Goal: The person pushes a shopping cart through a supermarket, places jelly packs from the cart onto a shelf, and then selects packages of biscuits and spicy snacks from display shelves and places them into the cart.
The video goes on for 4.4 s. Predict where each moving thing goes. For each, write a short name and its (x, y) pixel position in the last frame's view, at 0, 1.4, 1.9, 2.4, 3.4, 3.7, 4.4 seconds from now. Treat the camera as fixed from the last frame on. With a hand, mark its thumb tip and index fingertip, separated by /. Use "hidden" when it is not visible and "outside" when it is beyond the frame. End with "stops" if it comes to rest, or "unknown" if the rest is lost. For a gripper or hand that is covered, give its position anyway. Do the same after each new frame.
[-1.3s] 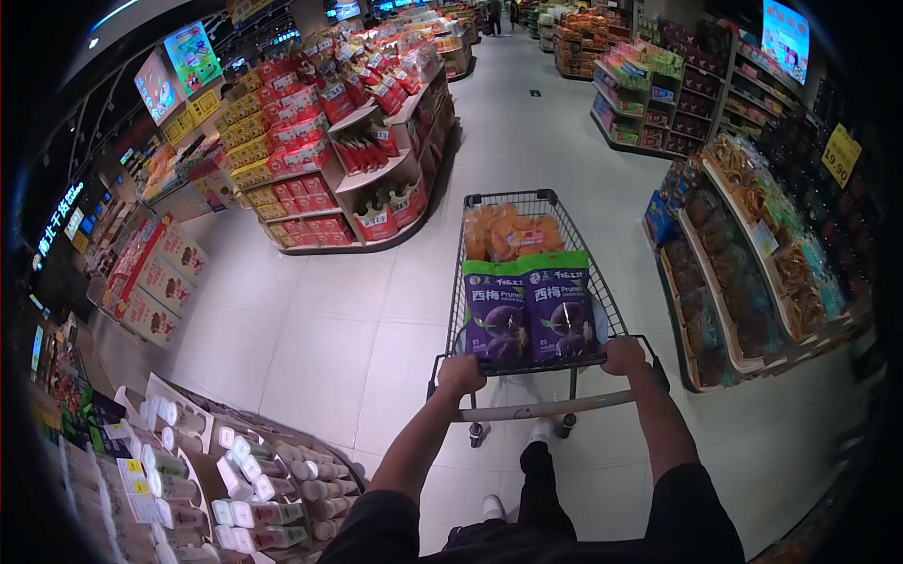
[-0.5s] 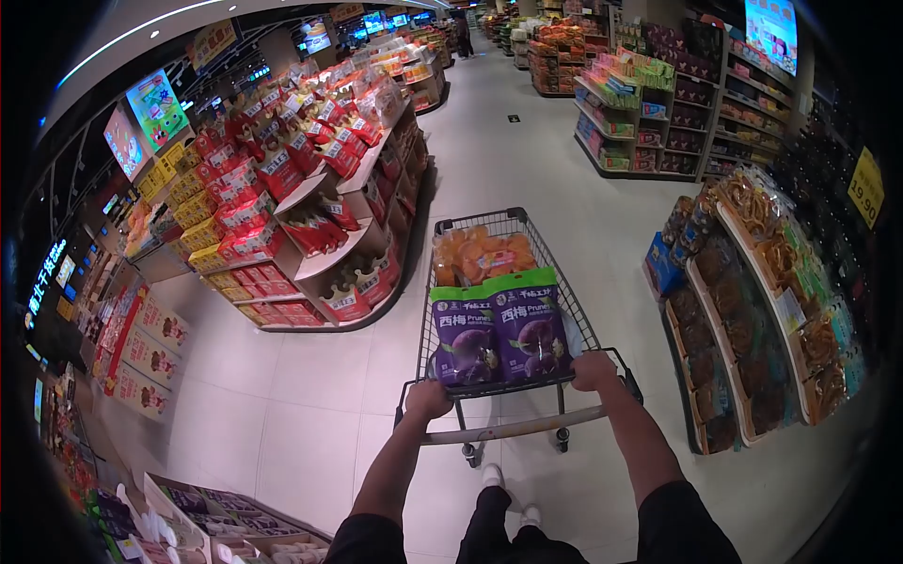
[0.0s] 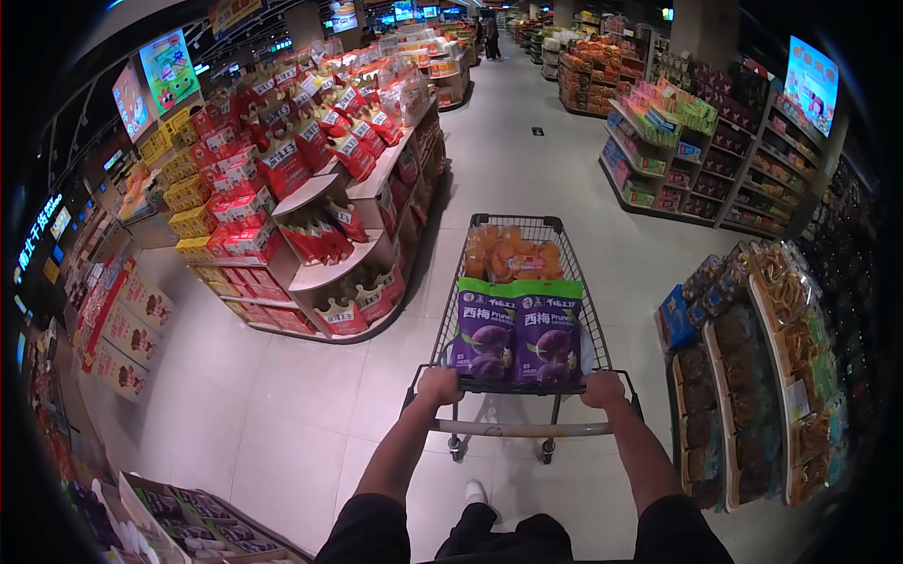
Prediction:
gray wire shopping cart: (519, 321) (523, 194) (515, 167) (511, 142) (515, 120) stops
clear pack of orange jelly cups: (477, 254) (490, 154) (482, 138) (484, 117) (484, 125) (491, 127) (503, 124)
clear pack of orange jelly cups: (525, 261) (520, 155) (509, 137) (507, 117) (489, 114) stops
left hand: (458, 390)/(451, 385) (491, 235)/(485, 238) (486, 198)/(483, 197) (486, 168)/(484, 169) (503, 136)/(504, 139) (476, 127)/(474, 123) (489, 124)/(486, 123)
right hand: (587, 390)/(587, 387) (581, 227)/(578, 227) (565, 198)/(561, 197) (545, 156)/(551, 163) (498, 132)/(500, 131) (509, 134)/(510, 135) (522, 125)/(519, 126)

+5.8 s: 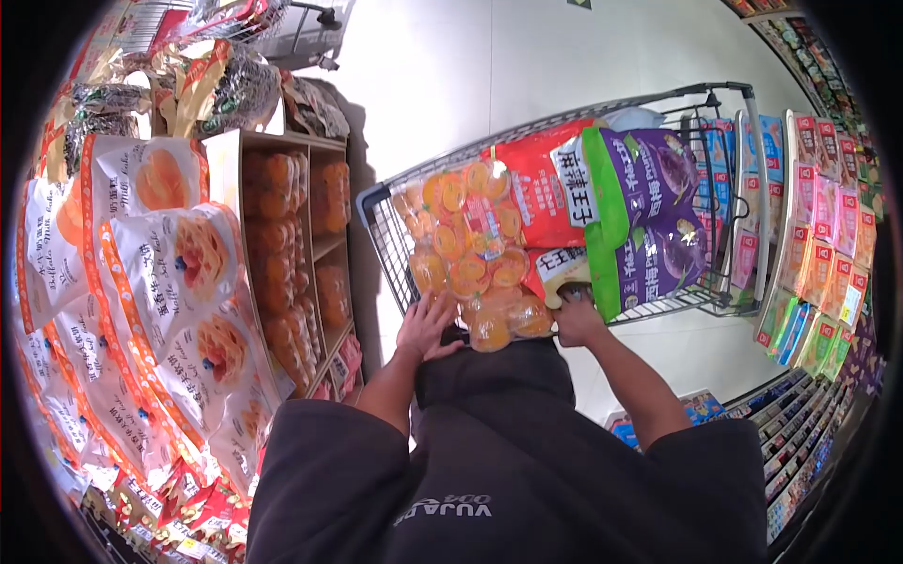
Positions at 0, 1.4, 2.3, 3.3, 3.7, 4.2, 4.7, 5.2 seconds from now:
gray wire shopping cart: (557, 226) (544, 239) (545, 238) (556, 198) (563, 174) (568, 157) (566, 168) (561, 163)
clear pack of orange jelly cups: (505, 319) (506, 321) (506, 320) (504, 290) (481, 285) (467, 285) (480, 304) (399, 289)
clear pack of orange jelly cups: (427, 268) (428, 274) (427, 273) (429, 254) (422, 242) (415, 241) (412, 234) hidden
clear pack of orange jelly cups: (477, 228) (478, 226) (476, 227) (481, 202) (471, 179) (472, 173) (468, 165) (443, 164)

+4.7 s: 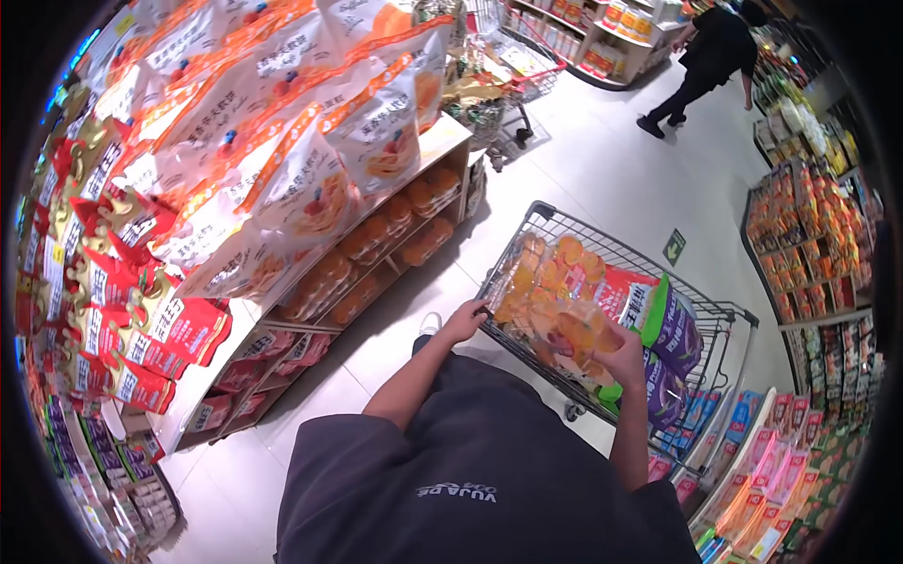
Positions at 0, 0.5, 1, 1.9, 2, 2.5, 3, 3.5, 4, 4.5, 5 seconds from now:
clear pack of orange jelly cups: (562, 324) (527, 280) (403, 243) hidden hidden hidden hidden hidden hidden hidden hidden
clear pack of orange jelly cups: (516, 282) hidden hidden hidden hidden (519, 280) (524, 283) (531, 283) (576, 255) (523, 216) (456, 191)
left hand: (485, 315)/(488, 304) (459, 289)/(479, 289) (372, 275)/(380, 268) (346, 241)/(352, 237) (350, 242)/(353, 240) (442, 256)/(445, 257) (485, 298)/(485, 285) (485, 289)/(486, 276) (493, 267)/(493, 261) (471, 205)/(483, 213) (406, 193)/(413, 194)
right hand: (586, 355)/(597, 322) (589, 303)/(587, 288) (441, 235)/(442, 232) (405, 213)/(405, 207) (403, 215)/(405, 208) (518, 272)/(537, 281) (512, 267)/(534, 277) (518, 272)/(530, 261) (580, 259)/(598, 265) (563, 209)/(576, 208) (477, 193)/(478, 189)

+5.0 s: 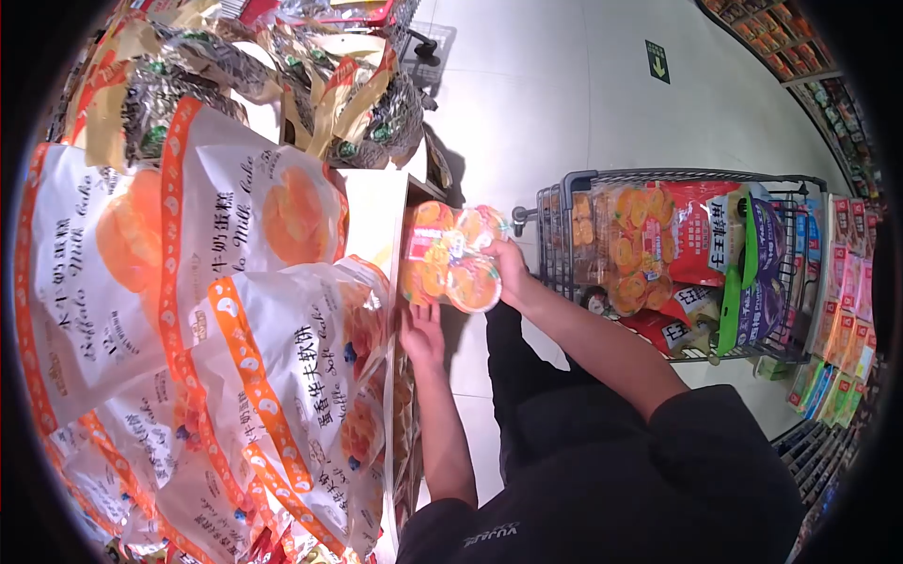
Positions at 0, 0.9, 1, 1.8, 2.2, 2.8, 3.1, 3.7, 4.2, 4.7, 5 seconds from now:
clear pack of orange jelly cups: (451, 257) (424, 228) (424, 231) hidden hidden hidden hidden hidden hidden hidden hidden
clear pack of orange jelly cups: (639, 248) (639, 248) (639, 248) (641, 249) (636, 245) (620, 226) (624, 229) (633, 226) (647, 243) (556, 296) (470, 284)
left hand: (400, 309)/(404, 293) (463, 530)/(485, 485) outside/(488, 510) unknown
right hand: (484, 251)/(475, 234) (423, 246)/(425, 236) (424, 249)/(428, 241) (637, 316)/(634, 310) (648, 323)/(645, 319) (630, 284)/(617, 288) (641, 283)/(627, 279) (663, 277)/(646, 273) (700, 296)/(687, 282) (629, 348)/(622, 315) (519, 313)/(512, 300)

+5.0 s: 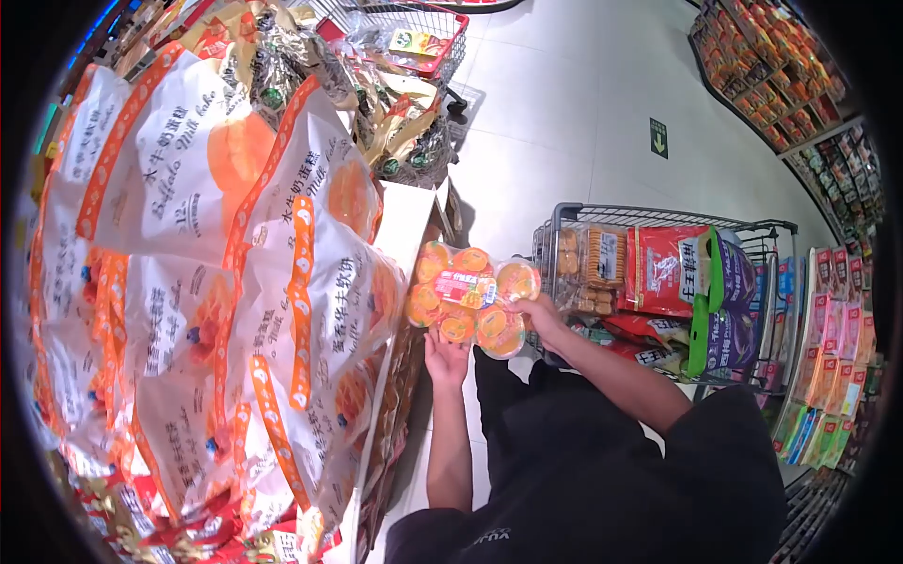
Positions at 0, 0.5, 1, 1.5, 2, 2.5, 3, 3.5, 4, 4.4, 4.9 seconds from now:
gray wire shopping cart: (666, 296) (666, 296) (666, 296) (666, 296) (667, 292) (667, 306) (662, 319) (658, 361) (637, 395) (628, 433) (606, 483)
clear pack of orange jelly cups: (470, 295) (412, 257) (421, 229) hidden hidden hidden hidden hidden hidden hidden hidden
left hand: (425, 333)/(436, 316) (383, 320)/(390, 300) (401, 312)/(407, 300) (426, 313)/(434, 315) (548, 327)/(542, 304) (554, 367)/(549, 345) (557, 419)/(545, 404) (570, 486)/(559, 481) (580, 524)/(567, 527) (618, 532)/(609, 532) (619, 543)/(603, 536)
right hand: (510, 305)/(505, 298) (434, 267)/(427, 263) (427, 262)/(431, 261) (533, 257)/(528, 257) (775, 312)/(779, 309) (778, 331)/(780, 327) (770, 327)/(764, 331) (778, 329)/(773, 337) (761, 322)/(754, 322) (788, 340)/(783, 333) (749, 403)/(754, 377)

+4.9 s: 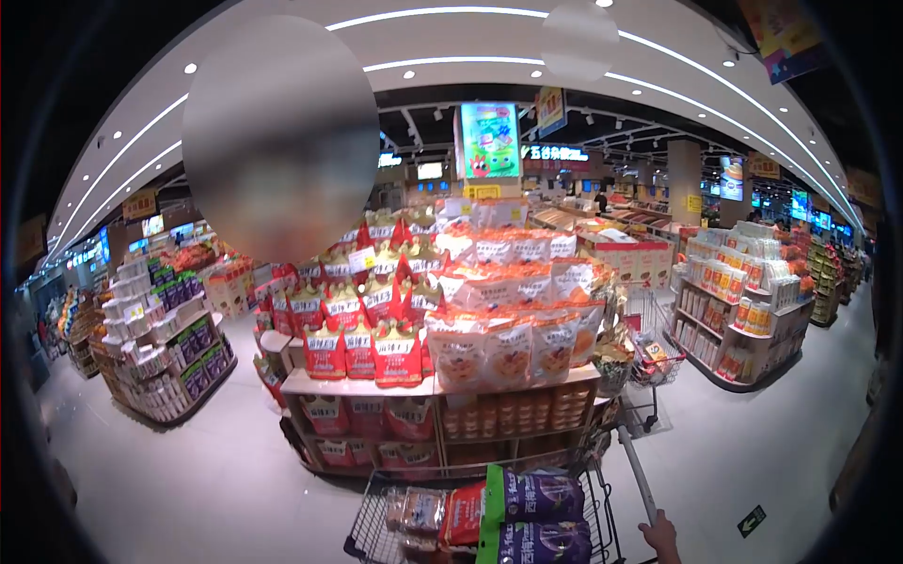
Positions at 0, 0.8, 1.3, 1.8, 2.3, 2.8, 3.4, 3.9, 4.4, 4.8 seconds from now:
gray wire shopping cart: (494, 522) (365, 517) (287, 507) (246, 487) (213, 460) (172, 440) (145, 423) (130, 403) (116, 395) (104, 392)
left hand: outside/(408, 562) outside/(337, 562) outside (303, 553)/(295, 558) (252, 519)/(247, 524) (200, 491)/(196, 495) (161, 464)/(159, 469) (138, 443)/(135, 447) (121, 431)/(119, 436) (109, 422)/(108, 426)
right hand: (636, 531)/(654, 517) (501, 519)/(505, 516) (363, 531)/(367, 530) (326, 482)/(342, 482) (288, 465)/(289, 458) (237, 442)/(240, 438) (196, 424)/(200, 421) (166, 407)/(170, 406) (146, 398)/(150, 397) (133, 394)/(136, 393)

